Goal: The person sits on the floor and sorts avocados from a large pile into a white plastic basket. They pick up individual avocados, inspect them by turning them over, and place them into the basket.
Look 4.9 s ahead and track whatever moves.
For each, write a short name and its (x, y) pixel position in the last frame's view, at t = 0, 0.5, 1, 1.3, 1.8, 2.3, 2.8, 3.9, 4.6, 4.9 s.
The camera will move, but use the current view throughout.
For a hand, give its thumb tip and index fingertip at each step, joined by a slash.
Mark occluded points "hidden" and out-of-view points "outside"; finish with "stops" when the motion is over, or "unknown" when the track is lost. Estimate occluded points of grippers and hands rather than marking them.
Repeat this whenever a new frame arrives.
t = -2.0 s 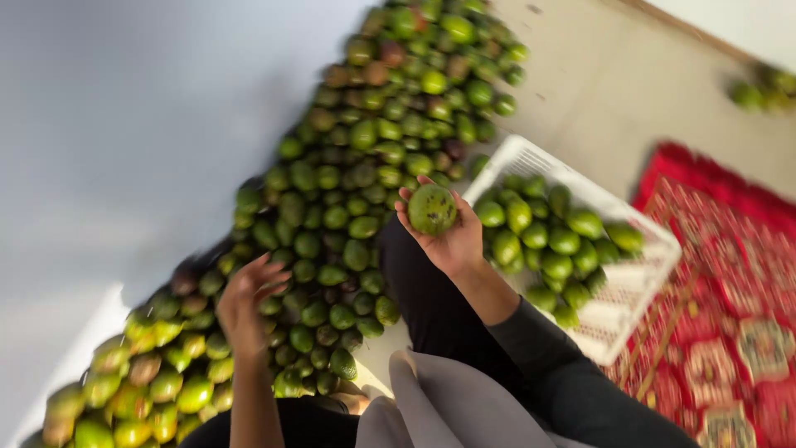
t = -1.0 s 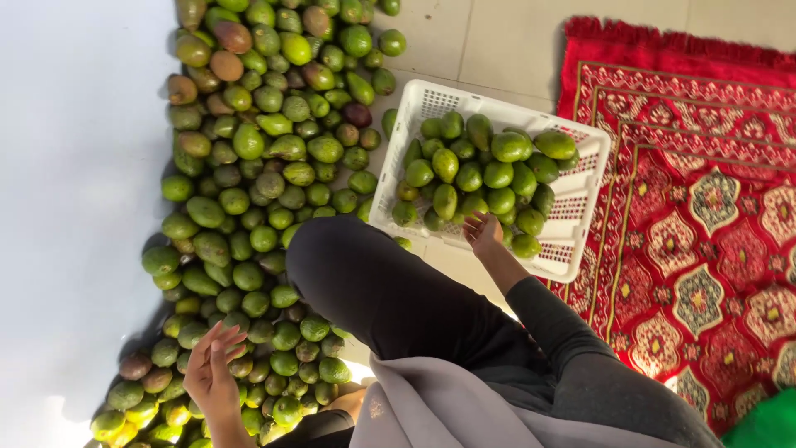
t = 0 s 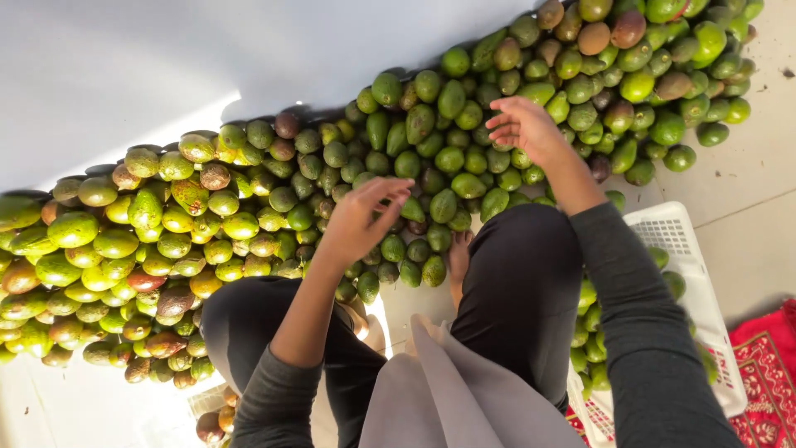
green avocado with brown streaks: (475, 159) (475, 159) (478, 161) (481, 127) (433, 171) (427, 188) (421, 187) (435, 182) (424, 192) (430, 194)
left hand: (404, 199)/(413, 184) (405, 208)/(416, 190) (400, 207)/(411, 191) (394, 204)/(406, 186) (423, 214)/(409, 156) (417, 209)/(410, 167) (419, 216)/(403, 164) (425, 225)/(411, 167) (408, 201)/(408, 173) (426, 227)/(417, 174)
right hand: (501, 105)/(491, 103) (471, 169)/(468, 150) (476, 162)/(475, 146) (492, 131)/(488, 104) (452, 191)/(452, 143) (436, 204)/(438, 159) (436, 213)/(435, 158) (449, 200)/(455, 156) (424, 222)/(433, 176) (443, 210)/(444, 165)

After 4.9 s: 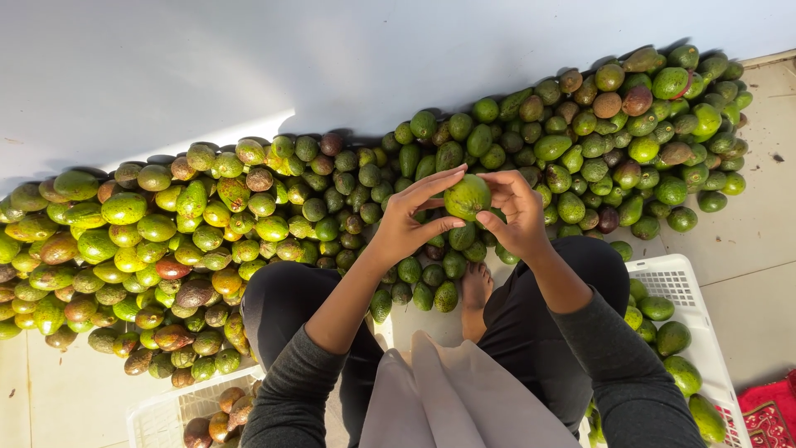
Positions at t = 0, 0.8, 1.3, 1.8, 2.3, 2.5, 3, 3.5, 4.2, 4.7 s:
left hand: (466, 219)/(465, 170) (464, 222)/(457, 171) (461, 215)/(455, 167) (456, 214)/(447, 174) (457, 215)/(448, 172) (452, 211)/(442, 175) (463, 223)/(458, 177) (451, 209)/(449, 184) (460, 227)/(451, 179) (460, 219)/(452, 169)
right hand: (477, 213)/(480, 176) (479, 208)/(482, 179) (481, 205)/(491, 166) (462, 218)/(477, 173) (470, 211)/(479, 167) (461, 217)/(473, 179) (486, 202)/(484, 181) (463, 229)/(482, 177) (462, 230)/(471, 177) (472, 214)/(481, 172)

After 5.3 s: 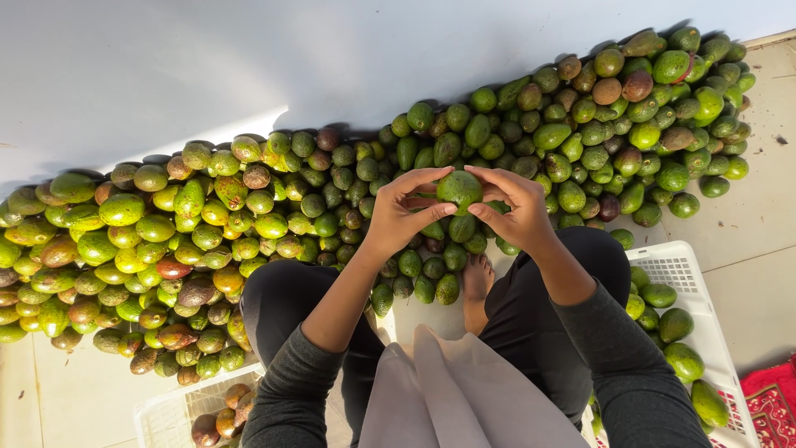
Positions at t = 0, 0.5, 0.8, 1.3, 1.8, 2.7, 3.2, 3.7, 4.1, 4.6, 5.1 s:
green avocado with brown streaks: (459, 190) (460, 189) (463, 191) (593, 176) (619, 298) hidden hidden hidden hidden hidden hidden
large glossy green avocado: hidden hidden hidden hidden hidden (512, 226) (512, 226) (512, 226) (518, 215) (552, 158) (517, 142)
left hand: (452, 205)/(448, 165) (451, 205)/(450, 165) (438, 190)/(448, 170) (421, 181)/(429, 177) (431, 192)/(435, 189) (432, 233)/(435, 212) (399, 251)/(392, 225) (403, 250)/(399, 222) (405, 249)/(400, 221) (415, 227)/(415, 199) (460, 188)/(468, 157)
right hand: (469, 205)/(470, 168) (457, 216)/(470, 165) (459, 218)/(471, 169) (640, 184)/(591, 148) (640, 302)/(629, 285) (616, 352)/(609, 342) (558, 226)/(554, 230) (510, 209)/(528, 202) (515, 200)/(537, 203) (572, 159)/(569, 155) (547, 147)/(525, 134)

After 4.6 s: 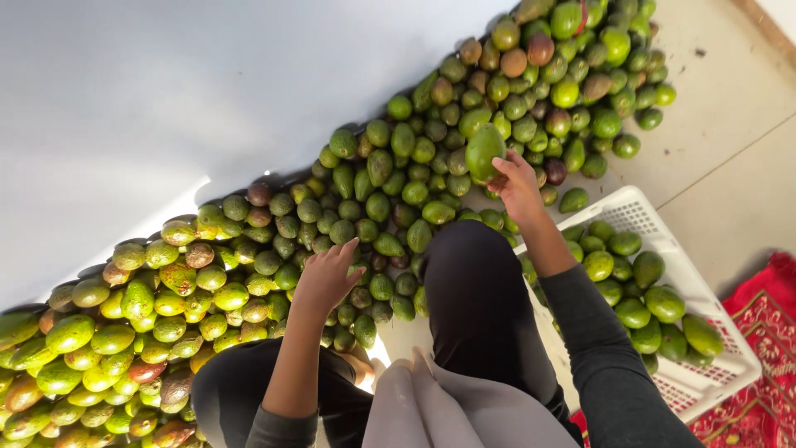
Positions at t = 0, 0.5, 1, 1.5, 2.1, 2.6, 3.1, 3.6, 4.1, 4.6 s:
large glossy green avocado: (485, 152) (436, 157) (397, 202) (394, 214) (394, 210) (408, 209) (403, 214) (392, 220) (410, 216) (403, 222)
left hand: (363, 270)/(356, 241) (377, 237)/(374, 206) (394, 255)/(353, 203) (374, 240)/(360, 207) (358, 240)/(352, 211) (387, 262)/(366, 215) (374, 252)/(367, 215) (356, 239)/(355, 216) (383, 265)/(368, 221) (376, 251)/(372, 225)
right hand: (494, 159)/(491, 153) (448, 173)/(425, 163) (408, 215)/(400, 206) (392, 259)/(382, 212) (400, 248)/(393, 217) (410, 244)/(403, 216) (397, 267)/(394, 217) (395, 270)/(394, 219) (414, 254)/(408, 204) (399, 273)/(396, 219)

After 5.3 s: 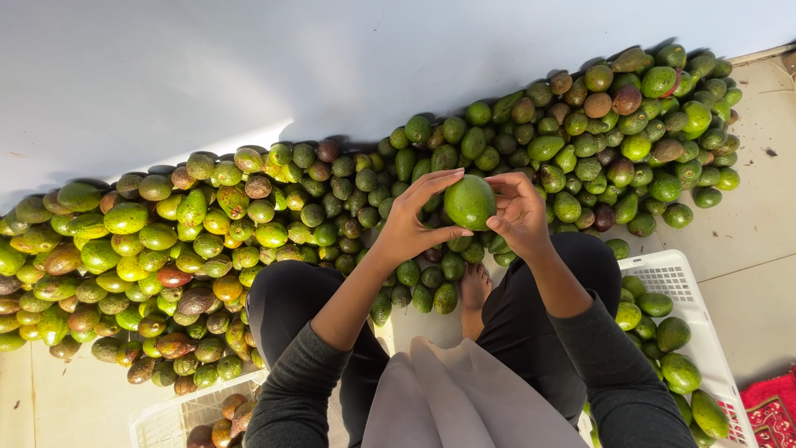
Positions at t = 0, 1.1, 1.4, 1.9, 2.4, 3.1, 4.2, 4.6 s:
large glossy green avocado: (470, 203) (463, 208) (457, 203) (458, 190) (476, 194) (457, 204) (638, 230) (654, 327)
left hand: (470, 228)/(462, 172) (465, 226)/(460, 176) (445, 195)/(450, 175) (455, 208)/(447, 169) (465, 221)/(456, 170) (445, 193)/(452, 171) (429, 195)/(440, 189) (430, 199)/(439, 195)
right hand: (490, 216)/(492, 176) (490, 209)/(477, 185) (459, 226)/(470, 176) (475, 218)/(486, 173) (481, 225)/(495, 174) (457, 234)/(470, 181) (671, 239)/(653, 199) (675, 341)/(677, 323)

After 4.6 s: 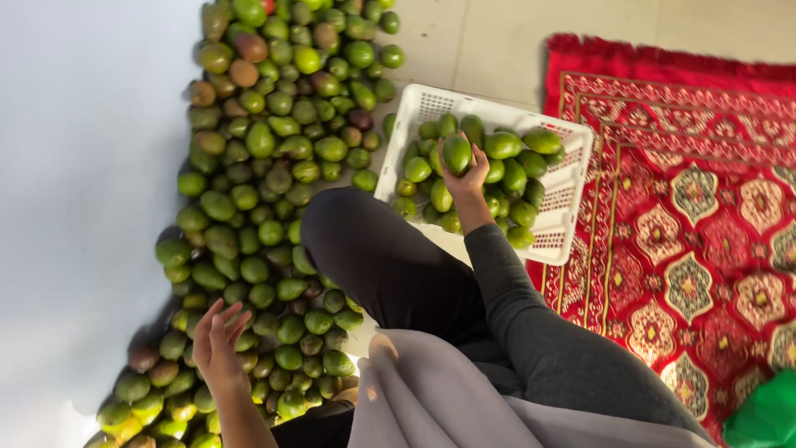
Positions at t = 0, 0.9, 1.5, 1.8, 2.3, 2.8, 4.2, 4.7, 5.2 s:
pear-shaped green avocado with small spots: (303, 229) (303, 229) (303, 229) (303, 229) (294, 225) (177, 200) (183, 324) (167, 323) (187, 318)
left hand: (215, 318)/(222, 302) (229, 314)/(231, 301) (283, 329)/(268, 313) (295, 343)/(278, 320) (298, 333)/(281, 309) (283, 320)/(260, 306) (179, 327)/(185, 314) (193, 324)/(166, 313) (209, 324)/(148, 314)
right hand: (475, 145)/(463, 132) (452, 165)/(437, 162) (339, 172)/(338, 168) (319, 207)/(319, 198) (301, 238)/(282, 218) (196, 220)/(163, 176) (217, 331)/(159, 313) (208, 325)/(145, 311) (214, 302)/(183, 274)

